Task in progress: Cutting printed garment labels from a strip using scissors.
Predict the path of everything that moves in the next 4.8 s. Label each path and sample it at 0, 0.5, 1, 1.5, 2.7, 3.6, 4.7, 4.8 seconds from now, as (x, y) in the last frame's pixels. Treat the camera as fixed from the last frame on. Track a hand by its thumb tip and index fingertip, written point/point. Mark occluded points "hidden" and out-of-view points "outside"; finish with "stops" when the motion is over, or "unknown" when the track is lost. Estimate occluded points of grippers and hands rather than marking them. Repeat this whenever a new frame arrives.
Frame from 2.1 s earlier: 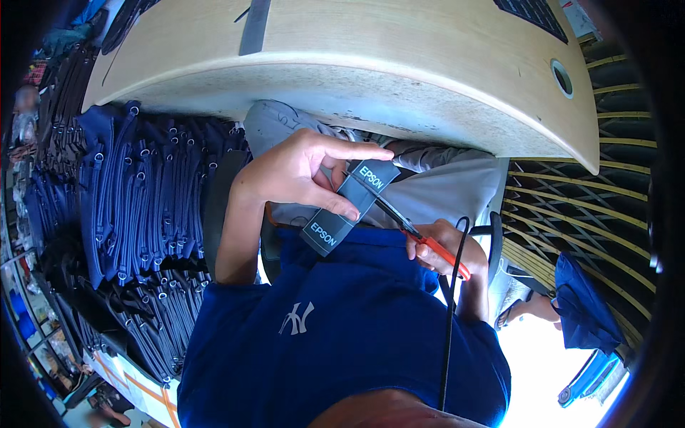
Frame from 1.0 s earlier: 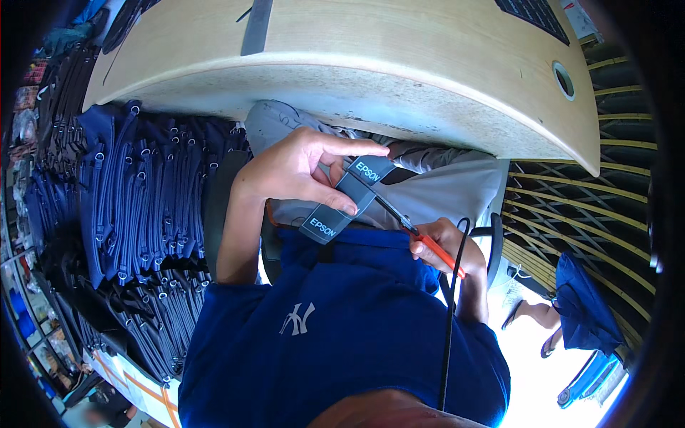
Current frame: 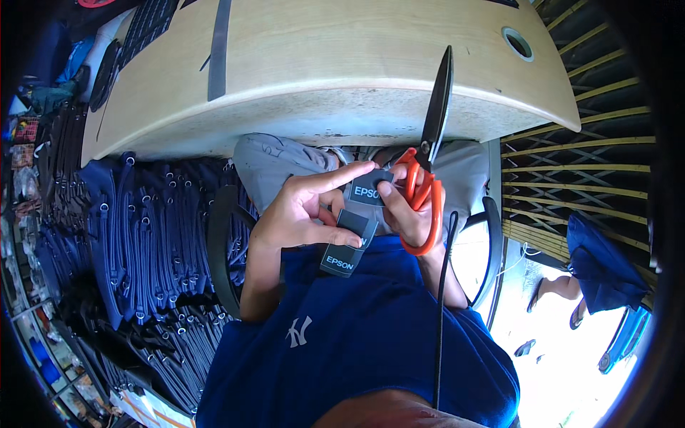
orange-handled scissors: (425, 158) (437, 153) (434, 146) (440, 149) (430, 138) (405, 144) (370, 205) (370, 205)
short black EPSON label strip: (349, 244) (343, 250) (341, 240) (292, 47) (373, 154) (342, 168) (331, 169) (330, 169)
single black EPSON label: (370, 189) (380, 176) (373, 169) outside hidden hidden hidden hidden
left hand: (356, 244)/(367, 166) (346, 252)/(365, 200) (349, 237)/(361, 178) (301, 28)/outside (382, 159)/(386, 92) (346, 199)/(344, 135) (344, 201)/(324, 129) (344, 200)/(323, 128)
right hand: (379, 188)/(384, 184) (387, 178)/(396, 177) (381, 171)/(390, 170) (402, 163)/(397, 165) (376, 162)/(388, 150) (356, 176)/(367, 166) (363, 246)/(345, 219) (363, 246)/(345, 219)

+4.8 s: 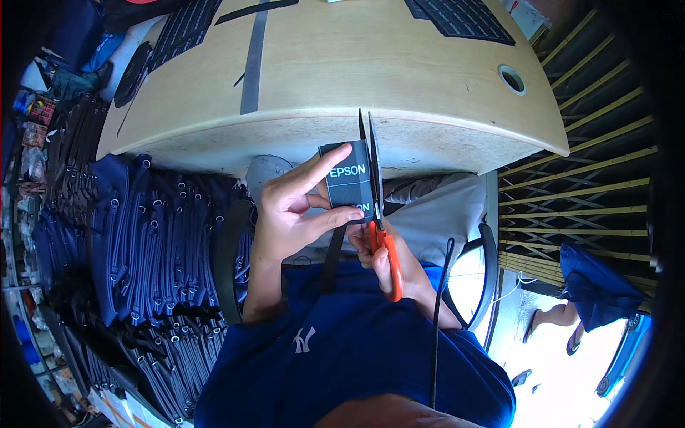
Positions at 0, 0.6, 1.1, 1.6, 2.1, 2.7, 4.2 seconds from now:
orange-handled scissors: (379, 219) (377, 219) (375, 219) (375, 220) (373, 222) (372, 221) (409, 197)
right hand: (373, 252)/(355, 234) (375, 258)/(355, 237) (377, 259)/(354, 239) (374, 255)/(353, 241) (373, 246)/(353, 249) (368, 242)/(356, 254) (371, 219)/(375, 212)

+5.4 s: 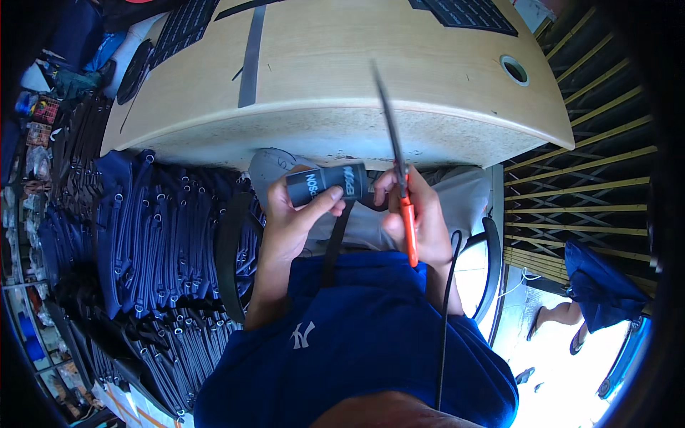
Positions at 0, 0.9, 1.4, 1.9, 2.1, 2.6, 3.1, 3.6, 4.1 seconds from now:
orange-handled scissors: (402, 182) (373, 218) (375, 219) (375, 219) (375, 220) (374, 221) (374, 220) (394, 204) (425, 179)
short black EPSON label strip: (327, 184) (321, 169) (323, 170) (324, 170) (323, 170) (320, 168) (318, 165) (316, 167) (354, 190)
left hand: (337, 191)/(332, 183) (333, 174)/(329, 165) (337, 176)/(332, 167) (340, 177)/(334, 168) (340, 176)/(332, 172) (338, 173)/(329, 171) (336, 170)/(328, 168) (333, 173)/(325, 169) (369, 200)/(360, 192)
right hand: (372, 219)/(385, 187) (378, 255)/(358, 241) (382, 254)/(359, 241) (381, 247)/(360, 244) (379, 243)/(362, 249) (386, 243)/(368, 255) (379, 235)/(373, 258) (399, 227)/(375, 242) (383, 200)/(386, 193)

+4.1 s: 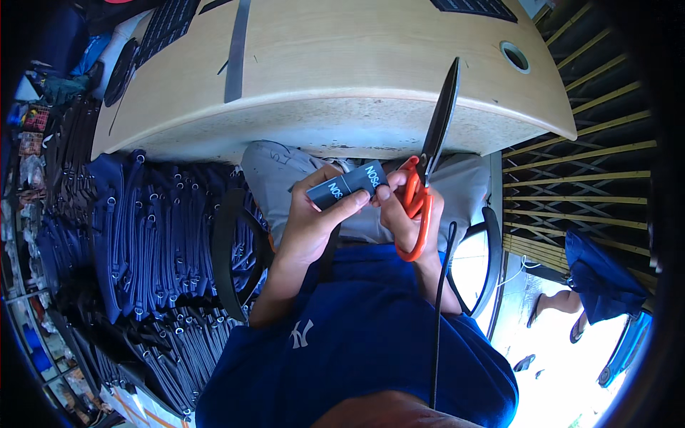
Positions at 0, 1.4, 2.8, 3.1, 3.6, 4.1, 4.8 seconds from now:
orange-handled scissors: (423, 171) (403, 161) (401, 237) stops
short black EPSON label strip: (348, 185) (358, 191) (334, 205) (338, 209) (340, 215) stops
left hand: (364, 195)/(354, 187) (359, 200)/(350, 164) (327, 228)/(343, 166) (329, 231)/(351, 171) (334, 239)/(359, 178) (332, 234)/(359, 181) (331, 233)/(358, 179)
right hand: (378, 194)/(382, 187) (368, 187)/(377, 177) (423, 282)/(405, 256) (419, 277)/(407, 260) (416, 284)/(404, 262) (412, 277)/(415, 268) (405, 271)/(417, 265)

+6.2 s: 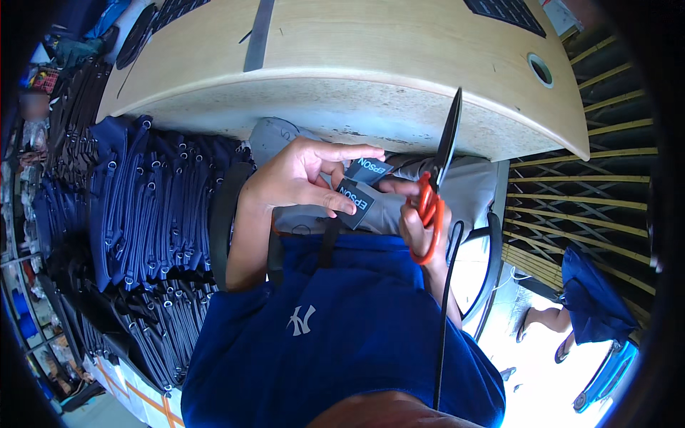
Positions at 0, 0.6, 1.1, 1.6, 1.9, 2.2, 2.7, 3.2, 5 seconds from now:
orange-handled scissors: (435, 182) (443, 159) (443, 156) (422, 154) (410, 157) (403, 154) (435, 132) (467, 134) (450, 83)
short black EPSON label strip: (353, 204) (356, 167) (356, 150) (377, 174) (376, 178) (373, 175) (369, 84) hidden hidden
single black EPSON label: (368, 169) (397, 161) (397, 163) (379, 175) (378, 178) (375, 175) (370, 85) hidden hidden
long black EPSON label strip: hidden hidden hidden hidden hidden outside outside outside (377, 138)
left hand: (350, 211)/(379, 154) (350, 160)/(350, 127) (339, 150)/(340, 139) (362, 162)/(368, 155) (362, 167)/(368, 160) (363, 163)/(369, 155) (362, 82)/(362, 71) outside (376, 117)/(377, 114)
right hand: (402, 208)/(397, 193) (400, 174)/(407, 172) (406, 175)/(411, 174) (391, 182)/(396, 177) (387, 183)/(396, 178) (379, 185)/(391, 173) (404, 163)/(415, 157) (440, 153)/(448, 153) (402, 103)/(413, 104)

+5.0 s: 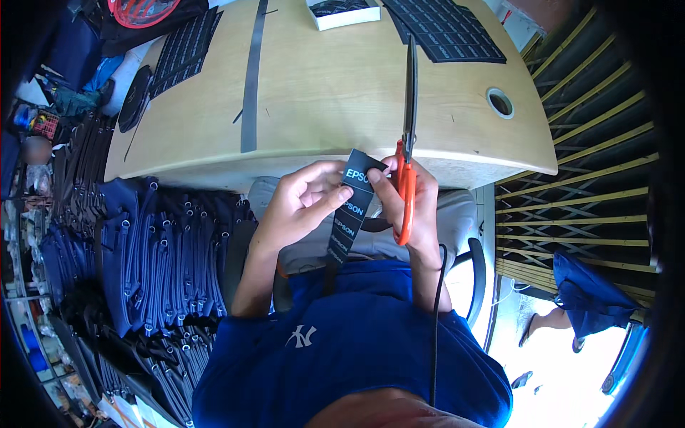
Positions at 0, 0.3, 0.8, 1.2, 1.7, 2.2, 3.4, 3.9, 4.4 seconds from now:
orange-handled scissors: (408, 150) (405, 158) (399, 175) (397, 179) (389, 186) (398, 211) (399, 258) (394, 274) (390, 272)
long black EPSON label strip: (350, 212) (345, 227) (340, 247) (339, 242) (343, 236) (337, 235) (315, 257) (327, 256) (318, 267)
left hand: (350, 191)/(352, 185) (343, 199)/(345, 186) (331, 212)/(337, 211) (332, 217)/(332, 193) (344, 236)/(344, 201) (339, 241)/(338, 198) (321, 247)/(329, 203) (327, 259)/(349, 225) (332, 258)/(354, 225)
right hand: (369, 175)/(379, 173) (368, 186)/(377, 185) (364, 199)/(372, 198) (361, 204)/(369, 202) (361, 208)/(367, 207) (382, 232)/(377, 228) (399, 295)/(392, 268) (403, 308)/(399, 292) (403, 299)/(394, 289)

